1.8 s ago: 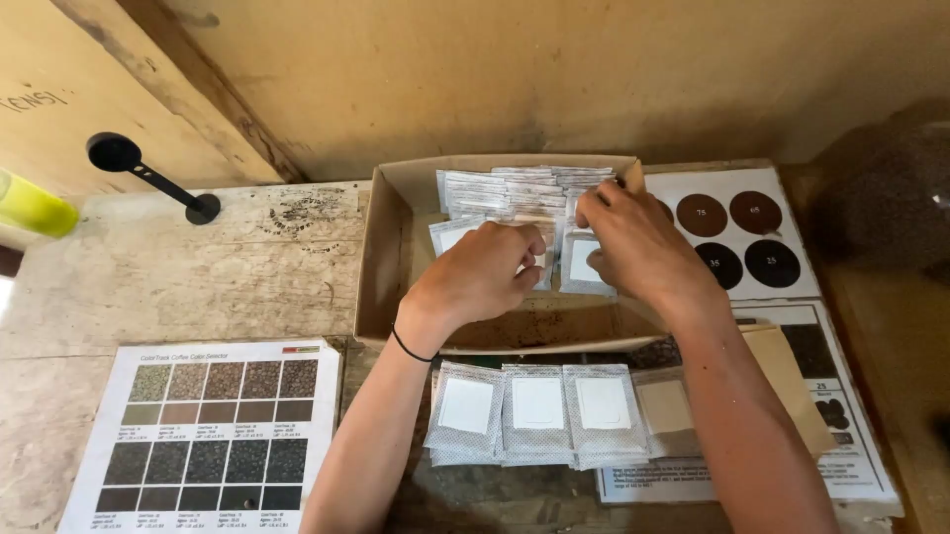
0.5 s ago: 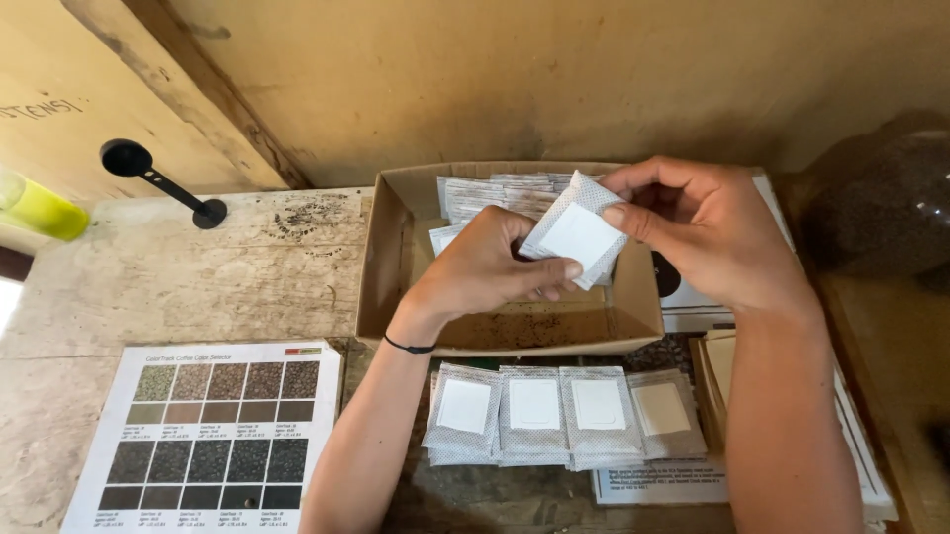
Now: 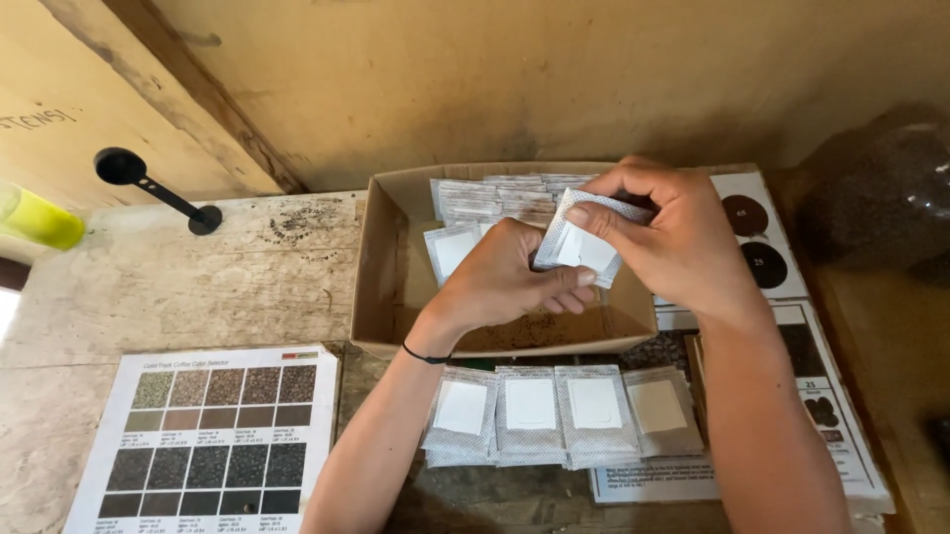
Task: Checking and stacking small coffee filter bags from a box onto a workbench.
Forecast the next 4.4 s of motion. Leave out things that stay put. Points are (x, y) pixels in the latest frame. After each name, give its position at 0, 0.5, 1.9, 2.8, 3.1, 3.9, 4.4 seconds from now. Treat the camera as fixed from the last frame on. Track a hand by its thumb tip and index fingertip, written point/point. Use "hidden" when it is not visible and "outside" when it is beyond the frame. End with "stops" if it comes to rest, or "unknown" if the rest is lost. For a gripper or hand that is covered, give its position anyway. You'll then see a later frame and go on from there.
white coffee filter bag: (588, 240) (583, 227) (574, 266) (570, 252) (566, 250) (562, 223) (614, 285)
left hand: (595, 278)/(590, 290) (587, 266)/(586, 274) (572, 299)/(567, 303) (569, 290)/(567, 298) (557, 288)/(554, 298) (537, 251)/(557, 236) (597, 318)/(613, 286)
right hand: (570, 211)/(574, 202) (600, 217)/(601, 178) (558, 229)/(552, 205) (559, 239)/(548, 204) (585, 267)/(572, 219) (585, 246)/(582, 218) (638, 286)/(639, 252)

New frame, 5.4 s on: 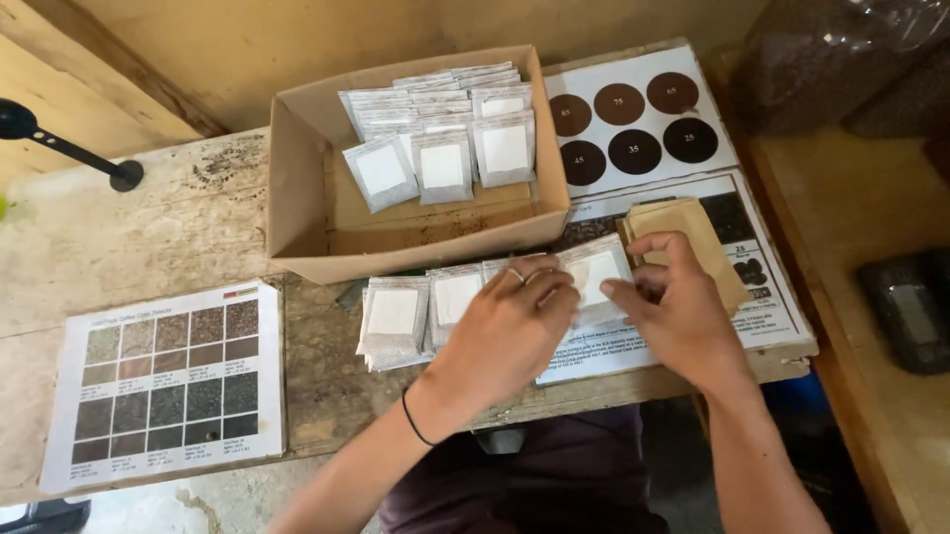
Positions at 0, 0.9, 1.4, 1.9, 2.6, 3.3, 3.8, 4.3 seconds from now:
white coffee filter bag: (505, 150) (505, 150) (505, 150) (505, 150) (505, 150) (505, 150) (497, 147) (444, 102)
left hand: (566, 303)/(570, 306) (575, 331)/(577, 309) (558, 321)/(569, 306) (415, 324)/(396, 301) (398, 347)/(385, 305) (355, 178)/(362, 179) (415, 142)/(428, 134) (425, 130)/(421, 102)
right hand: (612, 286)/(630, 251) (602, 304)/(592, 298) (590, 321)/(578, 293) (513, 326)/(501, 298) (428, 366)/(396, 312) (475, 144)/(480, 154) (494, 140)/(490, 120) (455, 75)/(455, 77)

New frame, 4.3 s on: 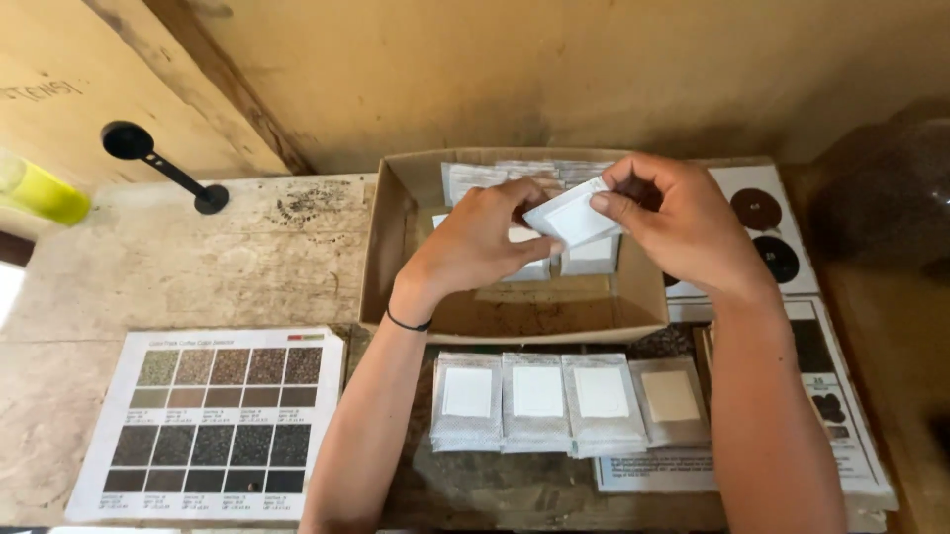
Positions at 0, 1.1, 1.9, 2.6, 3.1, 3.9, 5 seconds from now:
white coffee filter bag: (576, 215) (559, 196) (560, 203) (554, 209) (559, 220) (559, 223) (570, 236)
left hand: (563, 245)/(553, 211) (546, 189)/(537, 172) (539, 167)/(540, 202) (547, 171)/(540, 208) (550, 191)/(532, 228) (544, 181)/(549, 203) (564, 190)/(569, 196)
right hand: (597, 196)/(596, 197) (550, 231)/(557, 232) (555, 227)/(553, 225) (548, 235)/(545, 217) (577, 189)/(579, 198) (583, 178)/(588, 196) (569, 194)/(572, 184)

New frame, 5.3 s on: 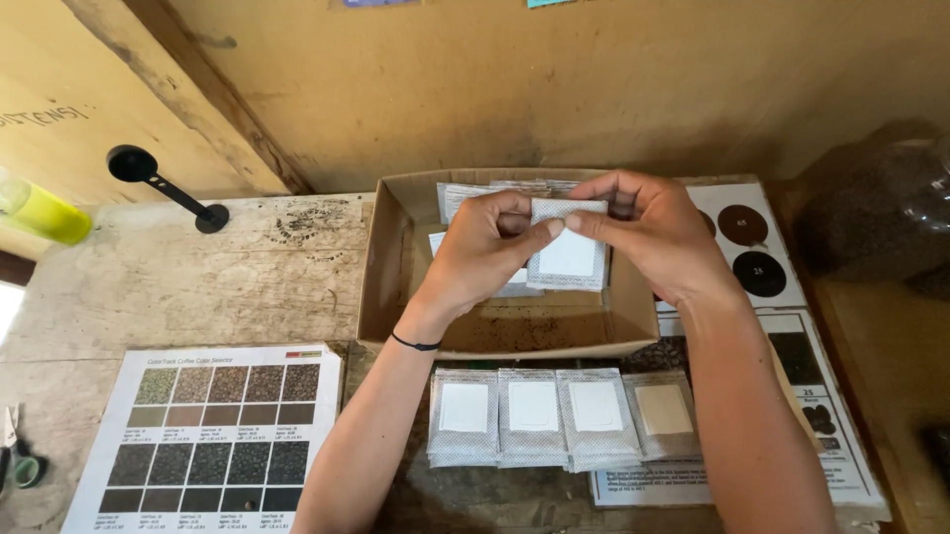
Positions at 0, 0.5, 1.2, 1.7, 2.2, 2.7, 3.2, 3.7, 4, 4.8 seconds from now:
white coffee filter bag: (567, 246) (574, 233) (580, 229) (578, 228) (574, 211) (566, 226) (567, 237) (558, 224) (561, 220) (566, 225)
left hand: (551, 225)/(548, 230) (550, 209)/(559, 215) (558, 234)/(559, 231) (559, 242)/(560, 235) (558, 205)/(564, 204) (558, 221)/(562, 216) (564, 232)/(564, 224) (551, 220)/(551, 216) (554, 221)/(552, 218) (559, 227)/(558, 220)
right hand: (563, 222)/(569, 196) (564, 235)/(569, 204) (571, 215)/(571, 210) (575, 199)/(578, 196) (574, 214)/(580, 206) (578, 196)/(589, 209) (573, 218)/(579, 212) (578, 218)/(595, 215) (594, 239)/(590, 225) (565, 221)/(584, 230)

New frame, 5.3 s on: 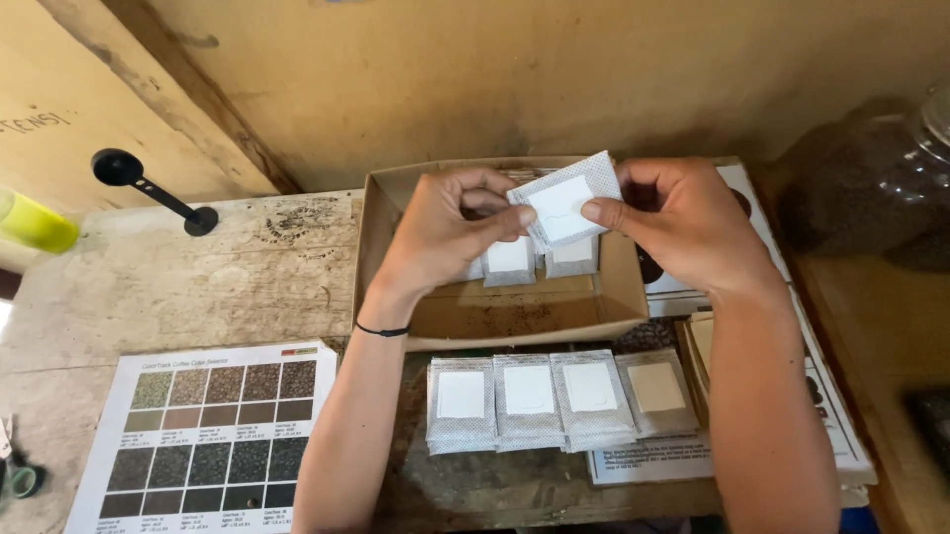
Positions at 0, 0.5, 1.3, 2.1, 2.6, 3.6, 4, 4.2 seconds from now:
white coffee filter bag: (566, 205) (619, 276) (678, 393) (680, 387) (675, 385) (656, 386) stops
left hand: (532, 217)/(530, 202) (606, 285)/(614, 261) (676, 443)/(674, 419) (674, 432)/(662, 428) (667, 431)/(669, 414) (497, 240)/(494, 220) (508, 237)/(504, 217) (513, 242)/(509, 219)
right hand: (588, 208)/(590, 204) (628, 289)/(629, 268) (693, 422)/(684, 418) (692, 433)/(693, 427) (690, 423)/(684, 418) (577, 221)/(572, 213) (574, 222)/(571, 224) (574, 224)/(571, 227)

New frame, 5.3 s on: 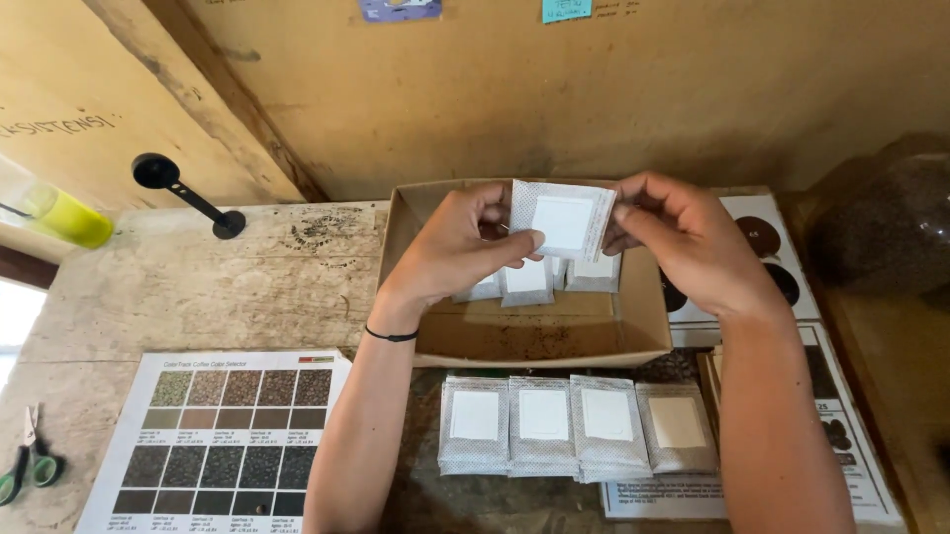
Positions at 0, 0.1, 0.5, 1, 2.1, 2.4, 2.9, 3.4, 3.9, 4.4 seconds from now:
white coffee filter bag: (561, 221) (557, 218) (549, 214) (534, 214) (553, 245) (559, 250) (567, 239) (569, 223) (612, 196) (601, 200)
left hand: (540, 238)/(537, 228) (536, 235)/(533, 225) (525, 228)/(523, 221) (516, 227)/(510, 222) (535, 248)/(530, 247) (535, 229)/(538, 228) (551, 214)/(551, 206) (567, 287)/(576, 240) (560, 258)/(547, 268) (563, 256)/(542, 275)
right hand: (619, 213)/(598, 206) (607, 215)/(596, 215) (583, 242)/(586, 233) (613, 228)/(583, 227) (581, 244)/(574, 222) (575, 240)/(587, 254) (580, 233)/(604, 256) (564, 214)/(587, 234) (629, 194)/(625, 164) (612, 199)/(607, 172)

